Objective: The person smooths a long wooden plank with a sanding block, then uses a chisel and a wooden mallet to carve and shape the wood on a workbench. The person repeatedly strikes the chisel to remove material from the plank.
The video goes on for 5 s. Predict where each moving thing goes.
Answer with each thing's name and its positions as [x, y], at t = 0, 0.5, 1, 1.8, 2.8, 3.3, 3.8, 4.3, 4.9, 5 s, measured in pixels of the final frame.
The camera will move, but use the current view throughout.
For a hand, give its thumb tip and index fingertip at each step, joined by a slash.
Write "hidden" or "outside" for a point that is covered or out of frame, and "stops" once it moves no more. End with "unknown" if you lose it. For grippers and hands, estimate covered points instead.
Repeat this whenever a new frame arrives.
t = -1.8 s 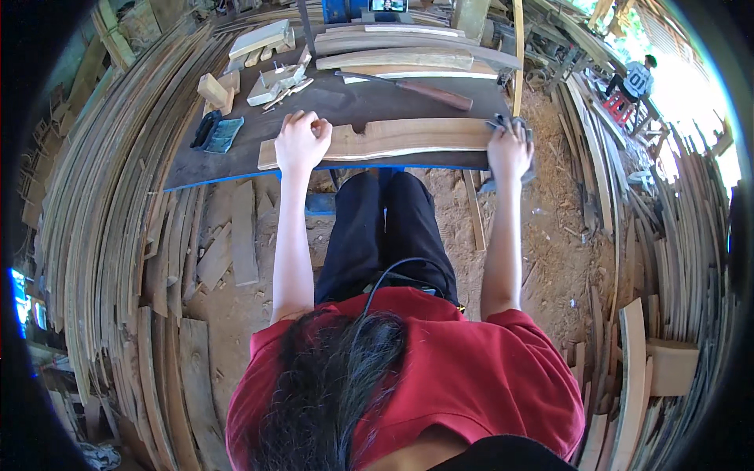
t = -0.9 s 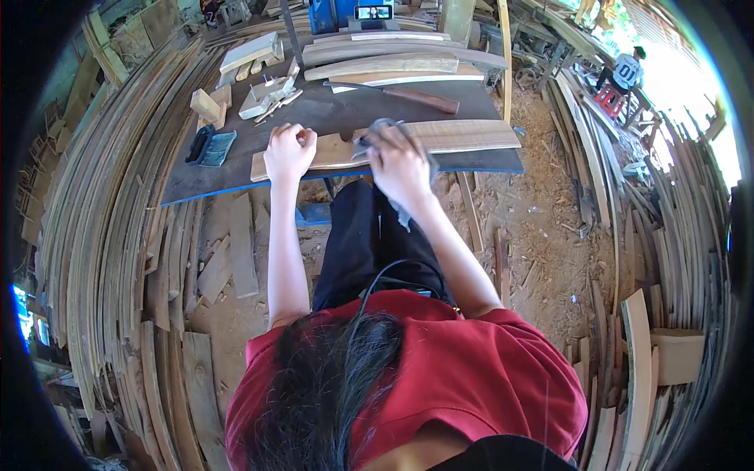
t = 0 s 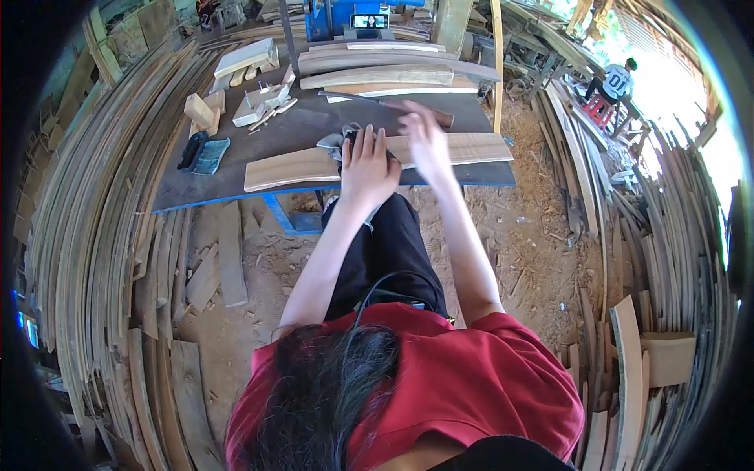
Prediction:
gray sandpaper sheet: [345, 145] [238, 167] [251, 165] [259, 160] [268, 170] [297, 184] [251, 169] [262, 168] stops
long notched wooden plank: [383, 154] [374, 158] [378, 161] [373, 160] [379, 170] [372, 185] [358, 168] stops
left hand: [391, 161]/[378, 131] [280, 155]/[259, 144] [292, 155]/[274, 140] [302, 149]/[287, 135] [308, 173]/[306, 154] [322, 187]/[330, 162] [259, 151]/[262, 131] [252, 152]/[258, 135] [242, 163]/[252, 152] [242, 164]/[251, 153]
right hand: [412, 115]/[407, 108] [436, 138]/[439, 146] [443, 141]/[446, 151] [439, 140]/[443, 150] [439, 151]/[443, 160] [437, 165]/[440, 169] [517, 307]/[491, 317] [477, 347]/[459, 356] [480, 354]/[467, 366] [482, 354]/[470, 369]

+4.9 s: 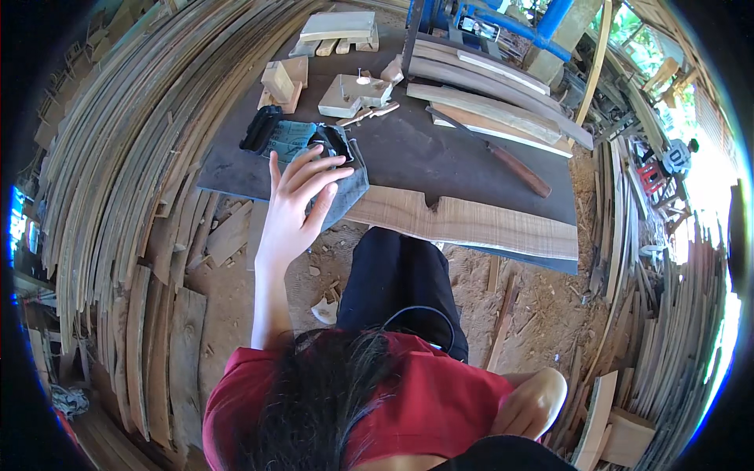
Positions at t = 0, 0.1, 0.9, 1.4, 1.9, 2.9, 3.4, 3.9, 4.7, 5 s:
gray sandpaper sheet: [342, 172] [342, 172] [335, 167] [333, 182] [324, 167] [342, 169] stops
left hand: [334, 186]/[348, 174] [334, 186]/[347, 174] [332, 190]/[343, 177] [335, 144]/[346, 135] [323, 177]/[333, 162] [292, 331]/[308, 341] [322, 313]/[335, 318] [326, 304]/[341, 311] [338, 296]/[348, 309] [370, 258]/[391, 283]
right hand: [508, 432]/[493, 435] [509, 433]/[495, 438] [542, 419]/[533, 428] [576, 368]/[570, 381] [593, 278]/[585, 287] [532, 230]/[528, 223] stops

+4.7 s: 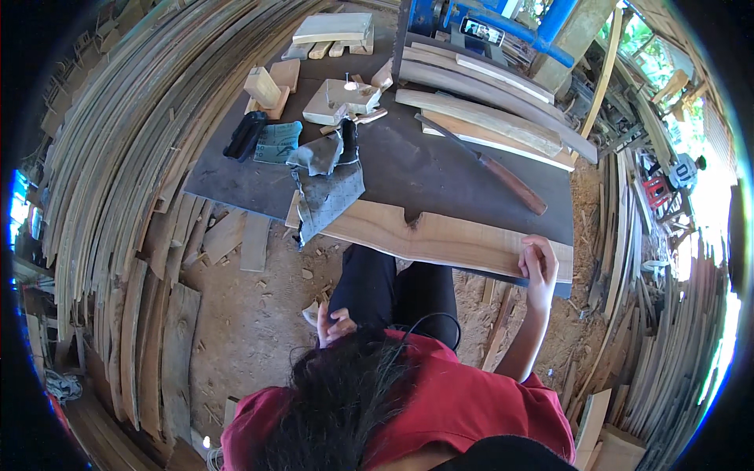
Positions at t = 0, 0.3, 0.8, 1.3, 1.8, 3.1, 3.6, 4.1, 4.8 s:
gray sandpaper sheet: [328, 179] [328, 179] [327, 156] stops
long notched wooden plank: [431, 237] [431, 237] [431, 237] [431, 237] [440, 236] [406, 225] stops
chisel with brown handle: [488, 162] [488, 162] [488, 162] [488, 162] [490, 172] [480, 263] [477, 278] [486, 281] [487, 276]
left hand: [321, 305]/[330, 319] [348, 271]/[368, 298] [307, 167]/[317, 158] [486, 194]/[493, 165] [481, 170]/[489, 162] [481, 271]/[479, 255] [476, 285]/[474, 268] [489, 288]/[491, 271] [492, 295]/[504, 277]
right hand: [526, 247]/[522, 242] [527, 247]/[523, 241] [524, 247]/[519, 241] [519, 250]/[513, 246] [503, 247]/[501, 249] unknown

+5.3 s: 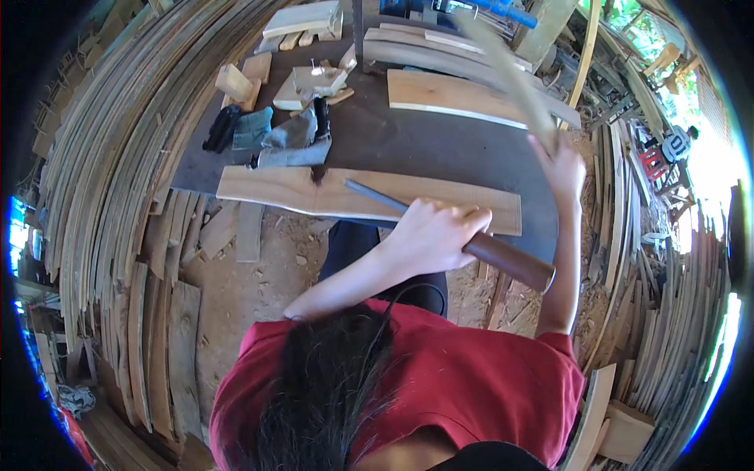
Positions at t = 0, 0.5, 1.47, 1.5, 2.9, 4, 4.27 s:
chisel with brown handle: [457, 235] [461, 233] [434, 212] [432, 213] [356, 194] [285, 155] [434, 230]
curved wooden mallet stick: [511, 78] [634, 298] [543, 258] [551, 257] [545, 255] [439, 199] [566, 236]
left hand: [480, 242]/[477, 229] [479, 247]/[471, 236] [465, 229]/[454, 210] [462, 227]/[450, 209] [379, 202]/[375, 190] [313, 159]/[308, 148] [451, 246]/[449, 228]
right hand: [530, 137]/[555, 133] [590, 320]/[595, 294] [511, 316]/[525, 293] [509, 314]/[523, 291] [480, 307]/[486, 285] [423, 287]/[435, 264] [513, 294]/[530, 270]

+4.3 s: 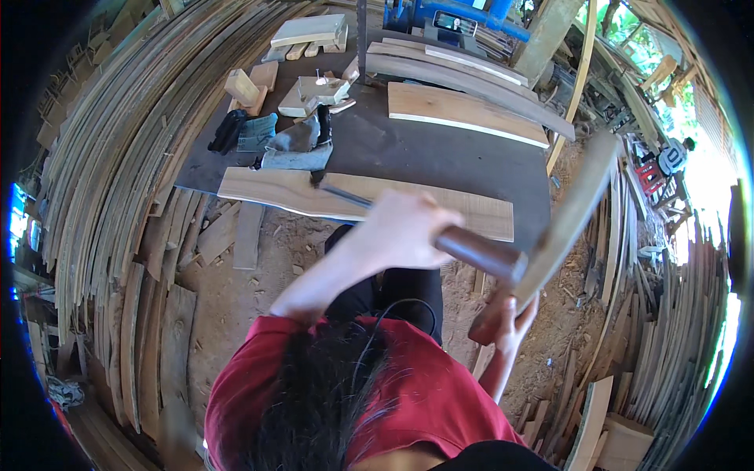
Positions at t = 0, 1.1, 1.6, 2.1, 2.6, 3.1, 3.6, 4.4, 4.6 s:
chisel with brown handle: [429, 232] [439, 223] [424, 213] [403, 208] [359, 194] [321, 187] [295, 174] [438, 234] [430, 229]
curved wooden mallet stick: [558, 238] [584, 292] [566, 279] [502, 248] [458, 239] [459, 232] [439, 223] [586, 303] [593, 316]
left hand: [444, 248]/[443, 231] [463, 239]/[458, 227] [455, 225]/[444, 217] [426, 218]/[423, 206] [386, 202]/[384, 194] [347, 195]/[343, 186] [324, 176]/[318, 171] [465, 252]/[459, 239] [458, 244]/[449, 231]
right hand: [508, 299]/[524, 276] [534, 333]/[539, 312] [516, 327]/[517, 302] [473, 317]/[488, 299] [435, 316]/[449, 300] [434, 303]/[444, 290] [424, 296]/[442, 285] [542, 342]/[555, 326] [540, 348]/[546, 324]

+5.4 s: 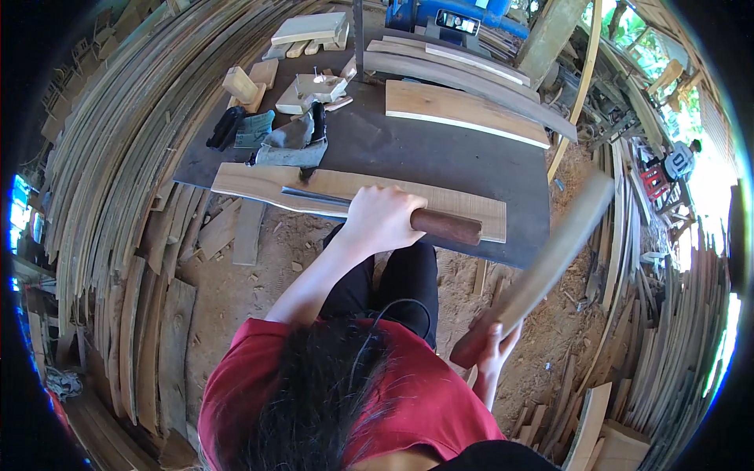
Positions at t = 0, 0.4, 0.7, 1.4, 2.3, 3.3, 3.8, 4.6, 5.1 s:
chisel with brown handle: [391, 214] [372, 202] [359, 194] [321, 189] [286, 174] [468, 254] [464, 240] [431, 228] [396, 212]
curved wooden mallet stick: [542, 273] [533, 268] [466, 241] [514, 243] [403, 199] [590, 323] [547, 286] [528, 275] [504, 265]
left hand: [420, 228]/[412, 216] [397, 214]/[395, 200] [388, 204]/[385, 192] [349, 199]/[344, 184] [314, 180]/[308, 168] [488, 270]/[491, 260] [487, 259]/[489, 249] [457, 243]/[457, 232] [420, 223]/[420, 215]
right hand: [493, 322]/[506, 302] [482, 325]/[492, 304] [431, 315]/[446, 297] [440, 296]/[451, 278] [390, 276]/[407, 266] [544, 351]/[556, 328] [501, 346]/[526, 322] [492, 333]/[495, 314] [475, 330]/[483, 313]

